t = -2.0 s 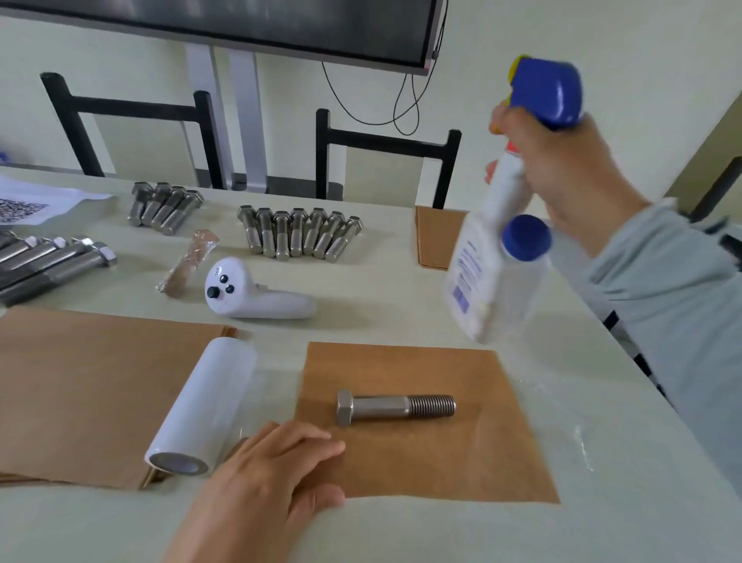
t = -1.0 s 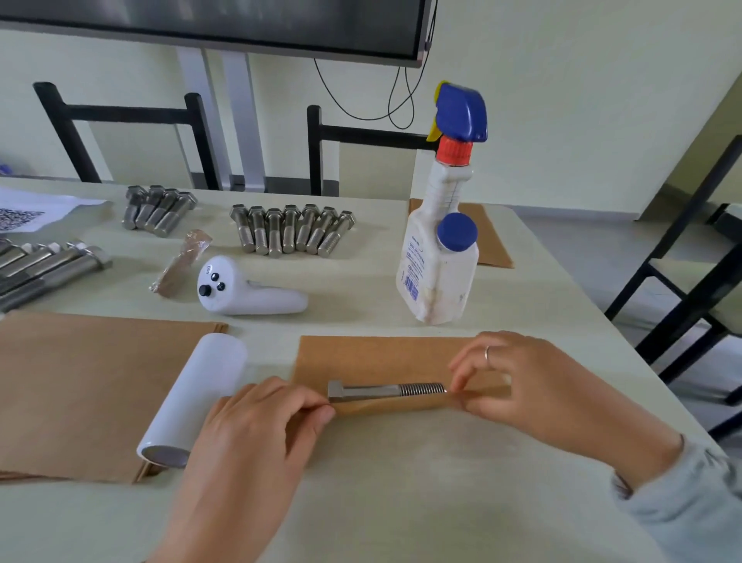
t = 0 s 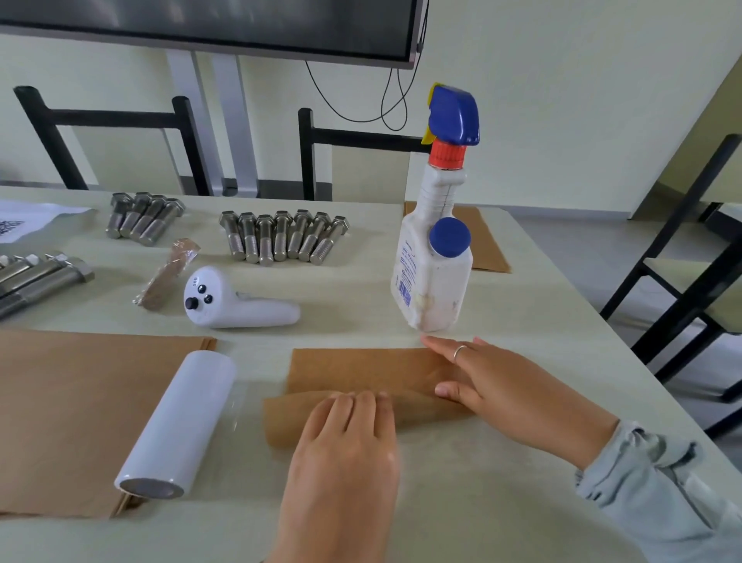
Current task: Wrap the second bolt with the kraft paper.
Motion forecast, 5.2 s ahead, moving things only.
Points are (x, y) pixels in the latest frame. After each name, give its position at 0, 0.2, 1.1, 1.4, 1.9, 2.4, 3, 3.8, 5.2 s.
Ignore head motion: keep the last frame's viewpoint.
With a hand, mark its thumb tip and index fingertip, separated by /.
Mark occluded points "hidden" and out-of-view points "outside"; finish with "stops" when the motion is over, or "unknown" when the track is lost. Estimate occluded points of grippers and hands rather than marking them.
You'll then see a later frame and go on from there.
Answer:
kraft paper bolt wrapper: (373, 391) (373, 391) (374, 400) (371, 395) (372, 413) (391, 429) (412, 427) (415, 403) (350, 422)
left hand: (363, 427)/(376, 411) (363, 429)/(375, 416) (362, 429)/(373, 415) (372, 434)/(373, 422) (374, 383)/(377, 314) (389, 410)/(397, 398) (401, 409)/(403, 398) (385, 437)/(372, 420) (283, 440)/(282, 426)
right hand: (427, 378)/(414, 324) (428, 377)/(413, 322) (416, 369)/(416, 378) (408, 416)/(399, 381) (409, 417)/(389, 404) (432, 441)/(403, 430) (453, 427)/(449, 436) (433, 417)/(454, 409) (411, 401)/(407, 403)

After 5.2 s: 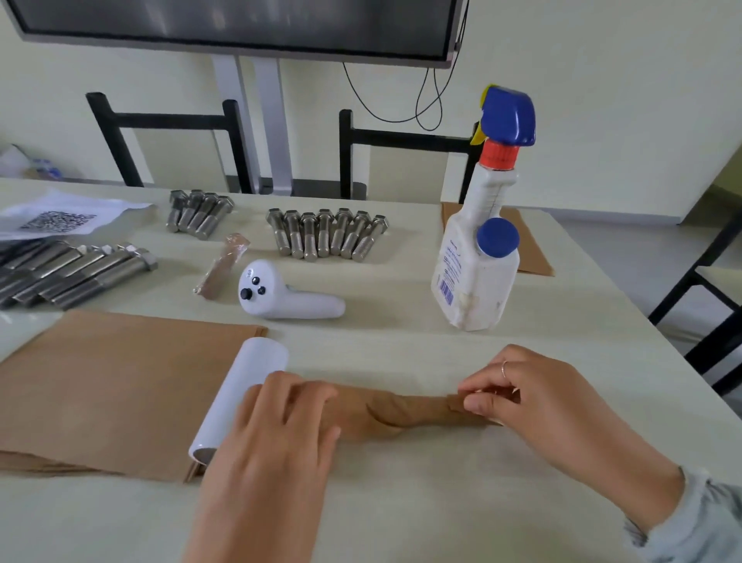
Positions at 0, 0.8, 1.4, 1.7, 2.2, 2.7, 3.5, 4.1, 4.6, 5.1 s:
kraft paper bolt wrapper: (397, 412) (402, 409) (409, 409) (406, 407) (409, 408) (412, 409) (415, 404) (427, 406) stops
left hand: (334, 425)/(334, 411) (370, 423)/(369, 409) (347, 415)/(358, 417) (348, 438)/(360, 434) (365, 365)/(366, 376) (339, 377)/(341, 393) (357, 407)/(397, 404) (405, 462)/(401, 407) (487, 552)/(456, 443) (476, 542)/(452, 444)
right hand: (455, 396)/(454, 398) (457, 398)/(439, 405) (458, 398)/(440, 402) (457, 397)/(439, 401) (463, 400)/(443, 407) (461, 395)/(439, 402) (460, 395)/(441, 403) (458, 393)/(444, 394) (499, 399)/(479, 374) (554, 370)/(557, 388)

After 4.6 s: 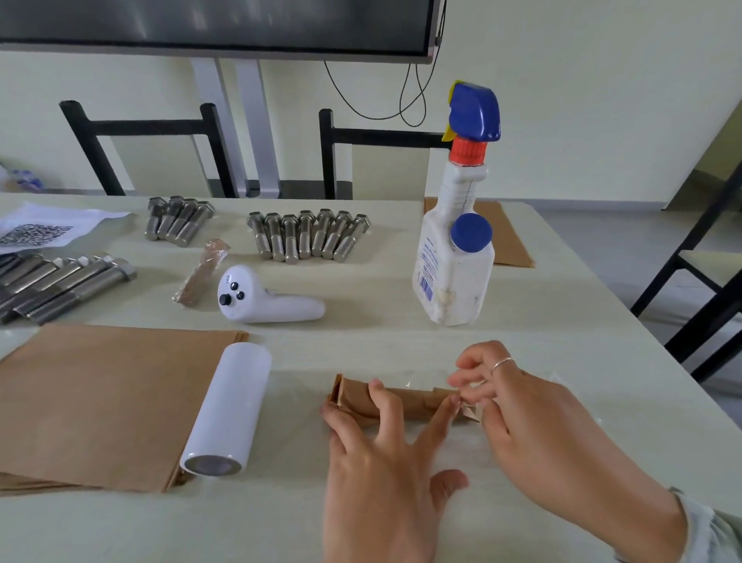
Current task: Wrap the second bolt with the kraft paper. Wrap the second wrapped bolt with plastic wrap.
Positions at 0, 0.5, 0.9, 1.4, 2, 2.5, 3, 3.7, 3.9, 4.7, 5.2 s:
kraft paper bolt wrapper: (405, 403) (405, 401) (402, 404) (395, 406) (405, 403) (343, 364) (301, 379) (187, 414) (234, 413) (265, 409) (284, 405)
roll of plastic wrap: (228, 409) (228, 409) (228, 409) (228, 409) (228, 409) (228, 409) (228, 409) (83, 377) (121, 385) (273, 387) (322, 393)
left hand: (469, 544)/(438, 438) (458, 535)/(434, 439) (445, 526)/(424, 440) (431, 513)/(395, 420) (433, 528)/(378, 438) (371, 412)/(321, 335) (253, 406)/(237, 356) (119, 344)/(151, 367) (177, 354)/(167, 350) (223, 466)/(223, 422) (224, 468)/(219, 422)
right hand: (476, 393)/(454, 370) (532, 361)/(535, 379) (401, 352)/(396, 349) (430, 393)/(376, 350) (459, 399)/(456, 369) (322, 334)/(306, 317) (261, 341)/(245, 337) (181, 411)/(193, 393) (214, 367)/(192, 378) (276, 325)/(301, 287) (305, 336)/(338, 285)

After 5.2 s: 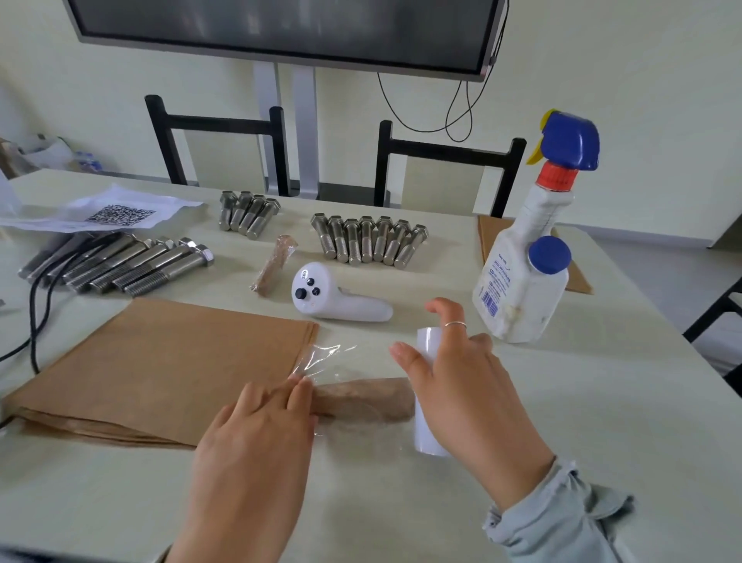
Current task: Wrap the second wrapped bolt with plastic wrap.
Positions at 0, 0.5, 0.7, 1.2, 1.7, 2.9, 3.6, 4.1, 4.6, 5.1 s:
kraft paper bolt wrapper: (357, 399) (360, 400) (374, 397) (404, 390) (494, 358) (475, 309) (473, 341) (475, 368) (490, 335) (472, 363)
roll of plastic wrap: (432, 391) (439, 367) (438, 362) (483, 430) (571, 418) (533, 360) (527, 360) (546, 380) (558, 370) (540, 365)
left hand: (300, 451)/(300, 408) (302, 440)/(302, 426) (374, 418)/(373, 359) (414, 394)/(374, 397) (524, 384)/(483, 376) (481, 318)/(463, 348) (480, 300)/(475, 374) (486, 294)/(508, 404) (480, 305)/(489, 374) (492, 320)/(492, 319)
right hand: (392, 336)/(423, 292) (418, 351)/(431, 334) (413, 354)/(421, 333) (415, 351)/(400, 358) (534, 375)/(458, 317) (522, 282)/(486, 294) (497, 303)/(468, 270) (481, 347)/(470, 317) (508, 329)/(462, 311) (480, 328)/(470, 300)

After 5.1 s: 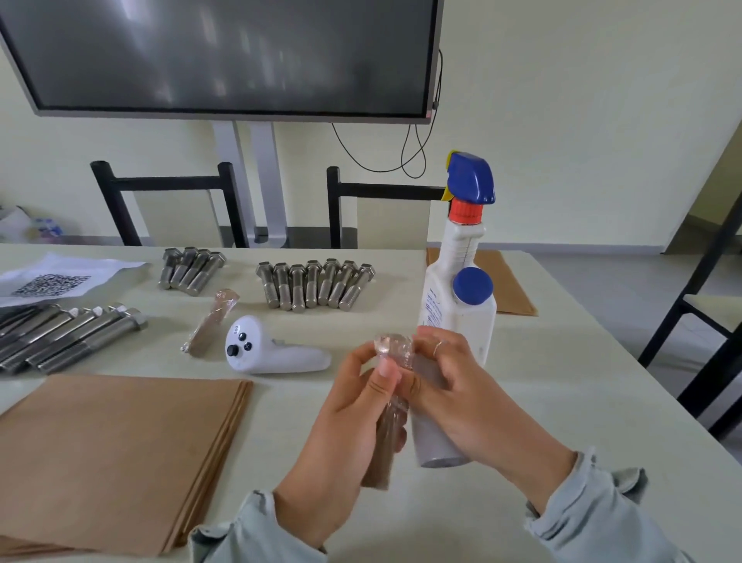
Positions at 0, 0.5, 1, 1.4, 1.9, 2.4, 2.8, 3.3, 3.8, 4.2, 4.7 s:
kraft paper bolt wrapper: (387, 412) (377, 411) (382, 409) (380, 404) (380, 403) (384, 402) (389, 402) (385, 394) (379, 386) (369, 383) (382, 381)
roll of plastic wrap: (436, 412) (431, 396) (430, 388) (420, 394) (423, 379) (424, 378) (422, 372) (423, 375) (428, 379) (426, 381) (425, 372)
left hand: (399, 364)/(411, 360) (368, 343)/(406, 359) (364, 350)/(408, 354) (380, 362)/(408, 358) (366, 358)/(410, 364) (386, 378)/(400, 374) (382, 371)/(417, 368) (395, 391)/(407, 386) (381, 373)/(403, 362) (382, 379)/(390, 376) (380, 375)/(407, 359)
right hand: (385, 375)/(386, 343) (403, 357)/(384, 357) (390, 358)/(379, 313) (401, 351)/(431, 304) (391, 352)/(422, 299) (411, 345)/(422, 295) (397, 342)/(424, 298) (408, 340)/(425, 312) (396, 342)/(414, 341) (409, 340)/(421, 337) (397, 341)/(420, 324)

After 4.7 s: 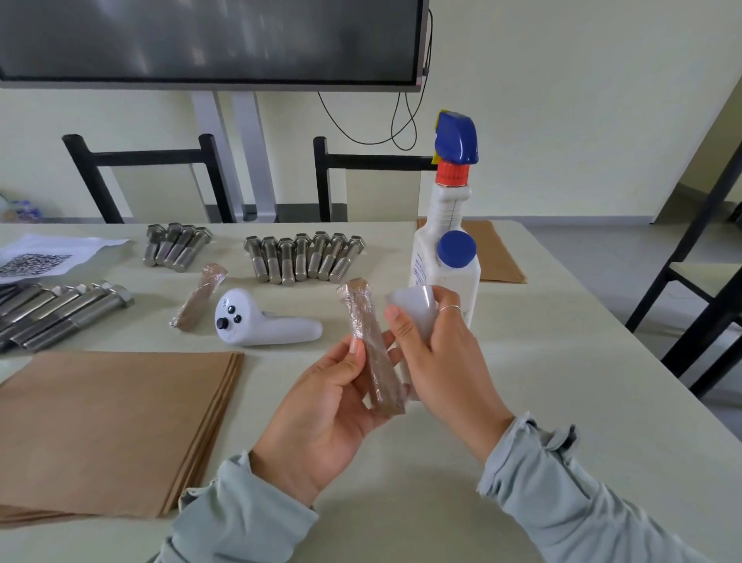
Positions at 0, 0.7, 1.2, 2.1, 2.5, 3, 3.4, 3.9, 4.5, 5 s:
kraft paper bolt wrapper: (372, 346) (372, 350) (377, 347) (380, 346) (383, 341) (383, 345) (362, 330) (272, 323) (196, 296) (170, 287)
roll of plastic wrap: (415, 337) (406, 333) (415, 331) (413, 333) (415, 331) (424, 347) (412, 352) (410, 351) (420, 378) (412, 375)
left hand: (370, 340)/(396, 324) (376, 352)/(395, 338) (406, 352)/(408, 321) (395, 360)/(412, 329) (392, 358)/(410, 340) (398, 384)/(412, 353) (363, 296)/(387, 342) (329, 276)/(322, 330) (169, 241)/(174, 273) (175, 284)/(163, 304)
right hand: (386, 307)/(409, 290) (385, 312)/(400, 281) (379, 315)/(410, 281) (400, 299)/(401, 277) (395, 309)/(421, 267) (386, 307)/(417, 301) (379, 308)/(403, 263) (380, 339)/(393, 296) (381, 360)/(394, 323) (386, 349)/(396, 313)

